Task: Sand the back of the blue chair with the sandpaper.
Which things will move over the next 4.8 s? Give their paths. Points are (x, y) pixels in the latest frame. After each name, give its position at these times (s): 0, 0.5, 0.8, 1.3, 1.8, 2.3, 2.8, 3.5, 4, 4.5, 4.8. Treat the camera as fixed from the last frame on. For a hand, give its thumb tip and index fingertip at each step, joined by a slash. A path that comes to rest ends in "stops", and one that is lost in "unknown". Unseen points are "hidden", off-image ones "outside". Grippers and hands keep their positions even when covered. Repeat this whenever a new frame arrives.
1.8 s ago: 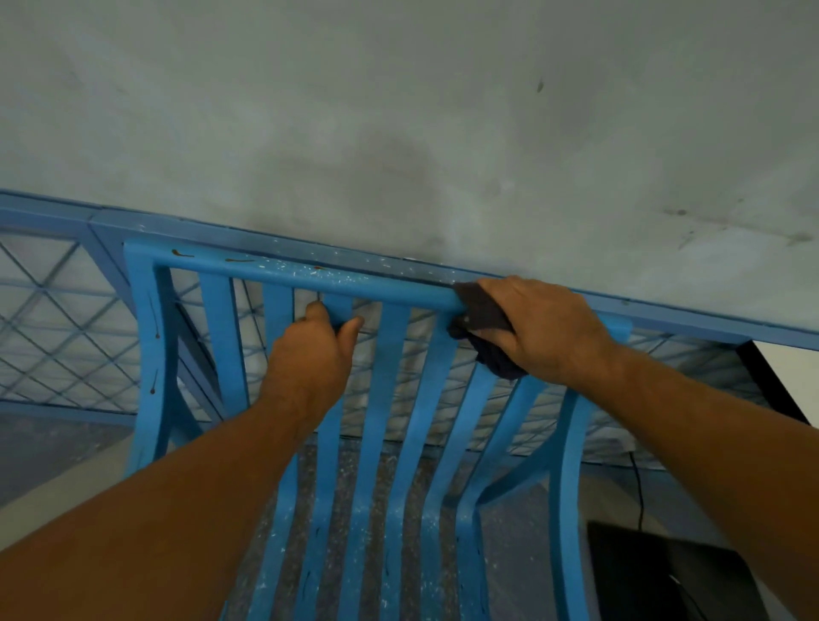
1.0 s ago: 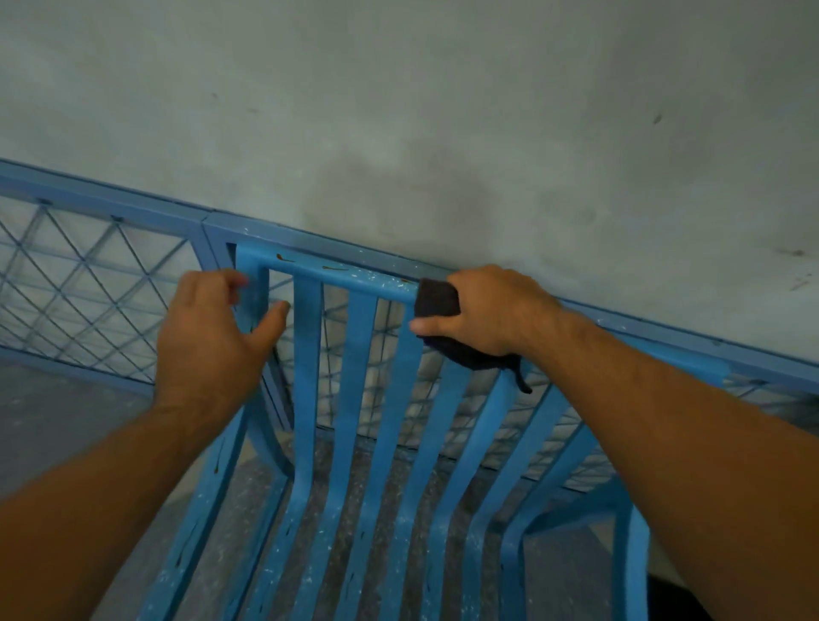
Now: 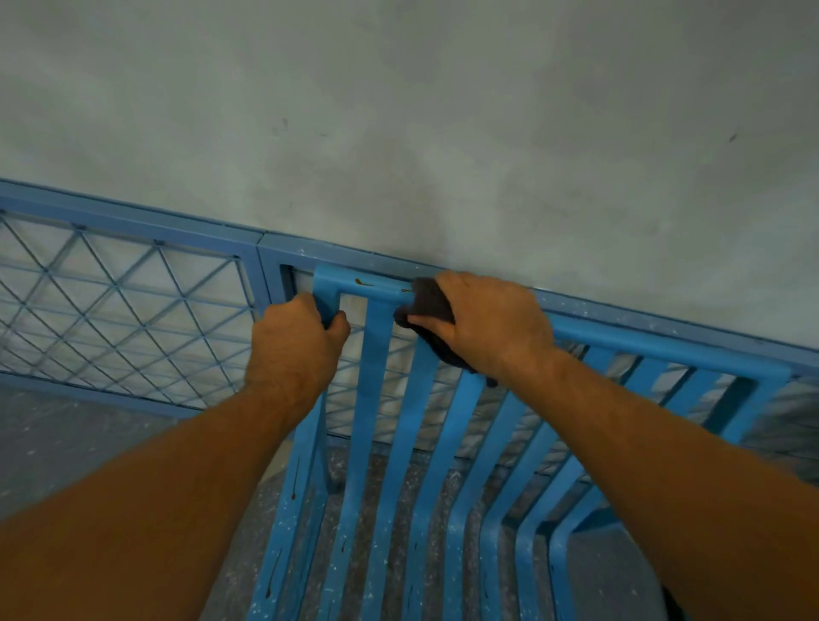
dark folded sandpaper sheet: (431, 318) (405, 314) (431, 316) (371, 310) (373, 305) (443, 326) (405, 309) (466, 369) (442, 470) (464, 492) (418, 370)
left hand: (341, 305)/(320, 323) (341, 305)/(318, 316) (343, 307)/(317, 318) (342, 307)/(320, 312) (342, 309)/(320, 314) (341, 306)/(315, 322) (341, 306)/(315, 319) (366, 339)/(347, 307) (391, 446)/(378, 418) (365, 458)/(355, 431) (361, 457)/(358, 418)
right hand: (412, 315)/(440, 292) (369, 297)/(430, 312) (422, 317)/(409, 270) (345, 286)/(358, 270) (347, 302)/(395, 295) (423, 310)/(458, 299) (416, 310)/(401, 266) (483, 391)/(456, 364) (434, 490)/(421, 470) (469, 496)/(459, 446) (430, 401)/(414, 366)

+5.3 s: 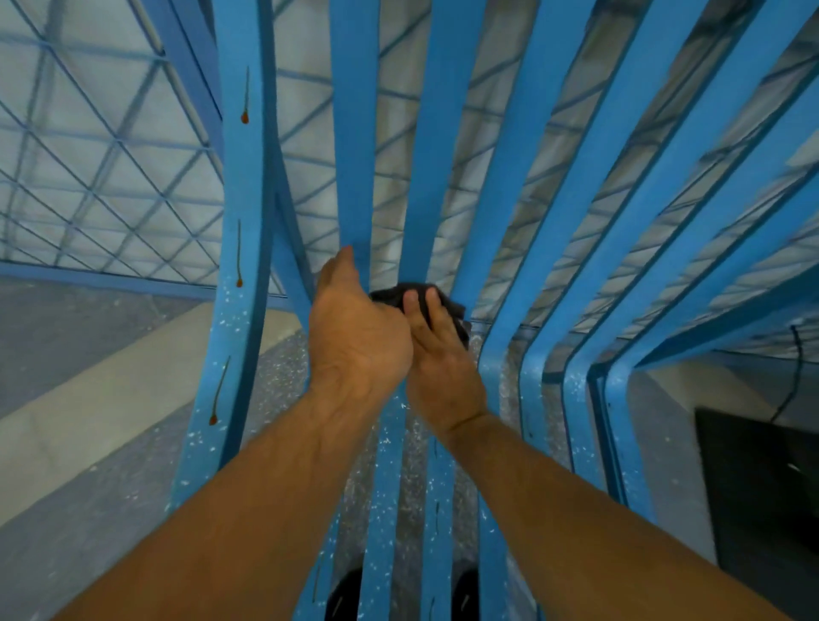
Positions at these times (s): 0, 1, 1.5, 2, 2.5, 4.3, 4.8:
dark folded sandpaper sheet: (420, 305) (540, 318) (638, 43) (495, 337) (517, 112) hidden (227, 200)
left hand: (373, 303)/(342, 234) (443, 318)/(416, 249) (431, 296)/(404, 220) (430, 317)/(416, 247) (54, 88)/(79, 17) (60, 151)/(90, 136) (27, 170)/(73, 174)
right hand: (410, 344)/(394, 313) (557, 369)/(536, 322) (645, 138)/(676, 9) (516, 380)/(495, 325) (503, 80)/outside unknown

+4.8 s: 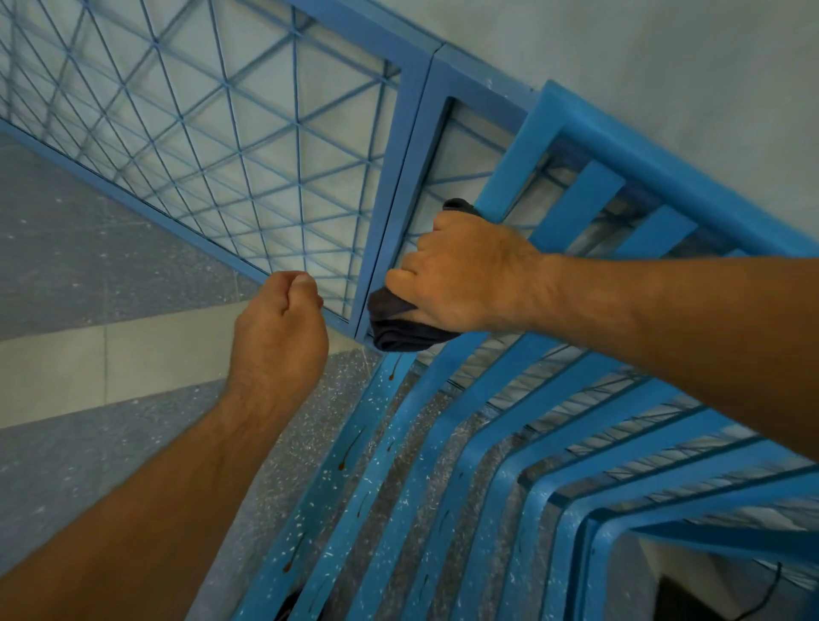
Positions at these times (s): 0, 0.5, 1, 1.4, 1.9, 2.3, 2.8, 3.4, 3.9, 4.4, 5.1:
dark folded sandpaper sheet: (403, 323) (411, 347) (404, 351) (372, 411) (329, 434) (305, 466) (384, 399) (392, 362) (370, 413) (343, 467) (318, 516)
left hand: (302, 271)/(326, 282) (307, 286)/(331, 300) (295, 284)/(318, 300) (286, 292)/(309, 305) (267, 306)/(290, 316) (252, 329)/(278, 339) (387, 389)/(381, 405) (398, 397)/(379, 350) (383, 443)/(355, 419) (363, 475)/(329, 466) (333, 541)/(311, 528)
right hand: (391, 310)/(418, 283) (384, 339)/(387, 305) (393, 362)/(376, 320) (373, 436)/(345, 375) (299, 440)/(342, 402) (272, 456)/(340, 444) (436, 354)/(431, 343) (404, 321)/(397, 357) (405, 325)/(398, 352) (383, 349)/(379, 370) (352, 413)/(339, 422)

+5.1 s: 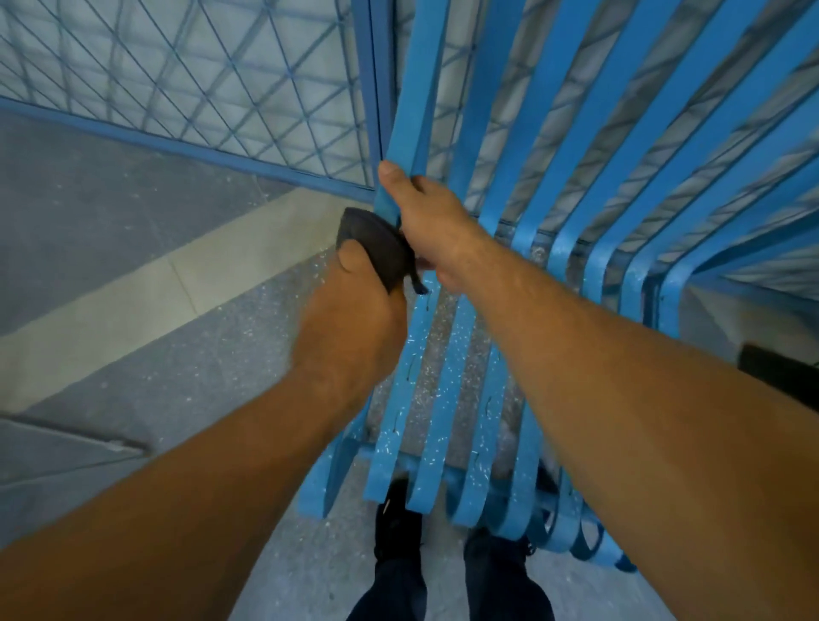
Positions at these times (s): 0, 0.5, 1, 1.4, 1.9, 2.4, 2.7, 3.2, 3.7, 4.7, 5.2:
dark folded sandpaper sheet: (380, 251) (372, 296) (367, 326) (358, 375) (350, 374) (345, 435) (347, 382) (348, 387) (358, 357) (392, 234) (362, 358)
left hand: (399, 267)/(378, 264) (391, 298)/(376, 307) (382, 328)/(365, 336) (374, 368)/(353, 368) (382, 348)/(359, 361) (379, 291)/(351, 320) (324, 291)/(338, 311) (363, 398)/(333, 374) (375, 382)/(330, 339) (400, 250)/(366, 233) (368, 361)/(354, 298)
right hand: (383, 158)/(377, 189) (368, 210)/(369, 224) (374, 203)/(376, 232) (376, 247)/(371, 278) (374, 246)/(374, 276) (371, 244)/(369, 276) (372, 245)/(371, 275) (372, 248)/(370, 278) (367, 251)/(372, 284) (388, 192)/(392, 207) (386, 315)/(374, 326)

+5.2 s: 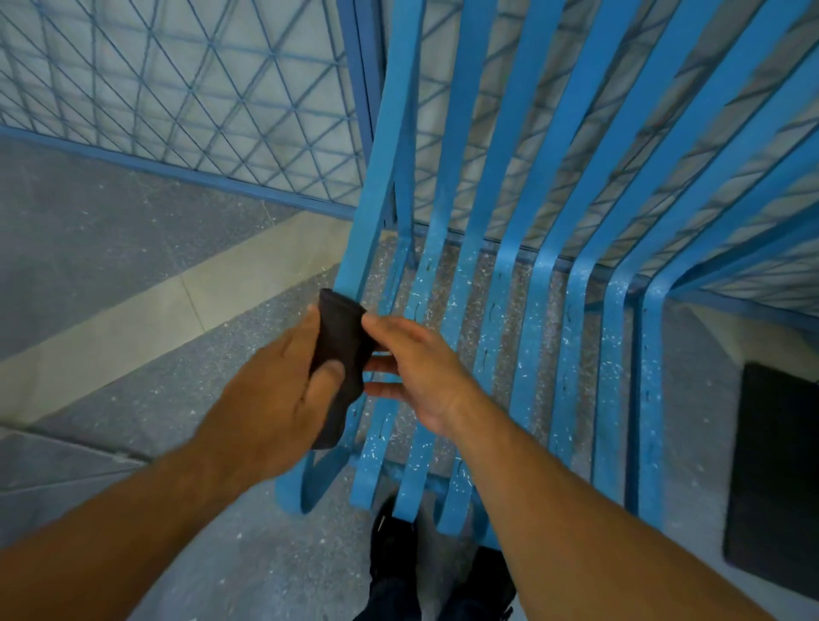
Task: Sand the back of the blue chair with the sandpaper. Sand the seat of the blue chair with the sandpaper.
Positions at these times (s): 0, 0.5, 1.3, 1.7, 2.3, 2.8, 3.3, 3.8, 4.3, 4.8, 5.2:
dark folded sandpaper sheet: (339, 356) (334, 370) (649, 526) (661, 523) (653, 514) (650, 508) (643, 485) (636, 496) (643, 486) (648, 493) (638, 460)
left hand: (342, 356)/(333, 301) (306, 365)/(323, 376) (600, 497)/(604, 475) (648, 563)/(631, 527) (680, 590)/(674, 561) (640, 589)/(663, 565) (540, 461)/(536, 436) (525, 396)/(496, 362) (505, 376)/(476, 361) (502, 367)/(474, 373) (502, 366)/(475, 375)
right hand: (363, 317)/(354, 329) (344, 338)/(348, 336) (698, 499)/(708, 499) (706, 515)/(712, 492) (700, 512)/(712, 493) (633, 497)/(642, 503) (628, 475)/(667, 471) (647, 475)/(643, 499) (629, 480)/(660, 468) (625, 494)/(660, 475) (644, 444)/(652, 459)

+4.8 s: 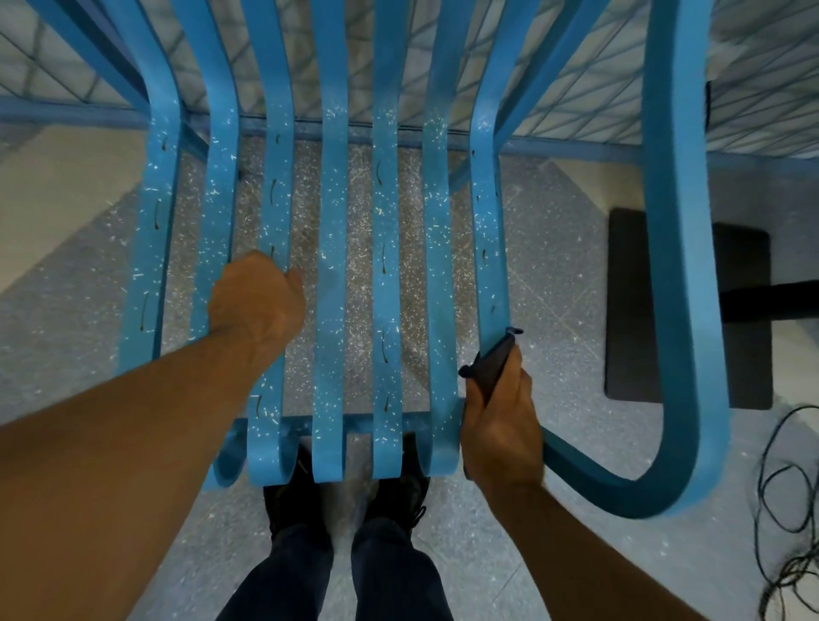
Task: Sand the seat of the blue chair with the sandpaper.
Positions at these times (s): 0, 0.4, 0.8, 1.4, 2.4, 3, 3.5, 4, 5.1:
dark folded sandpaper sheet: (491, 366) (482, 332) (484, 336) (487, 336) (482, 262) (484, 244) (478, 231) (477, 221) (475, 173)
left hand: (297, 263)/(268, 281) (297, 262)/(269, 284) (294, 262)/(266, 278) (296, 261)/(268, 277) (290, 233)/(273, 231) (291, 236)/(276, 240) (287, 229)/(273, 233) (287, 219)/(273, 221) (291, 177)/(275, 189)
right hand: (465, 375)/(505, 342) (481, 312)/(500, 327) (477, 319)/(494, 324) (465, 326)/(495, 336) (466, 259)/(501, 248) (468, 247)/(501, 237) (469, 221)/(496, 229) (470, 203)/(491, 230) (465, 151)/(490, 184)

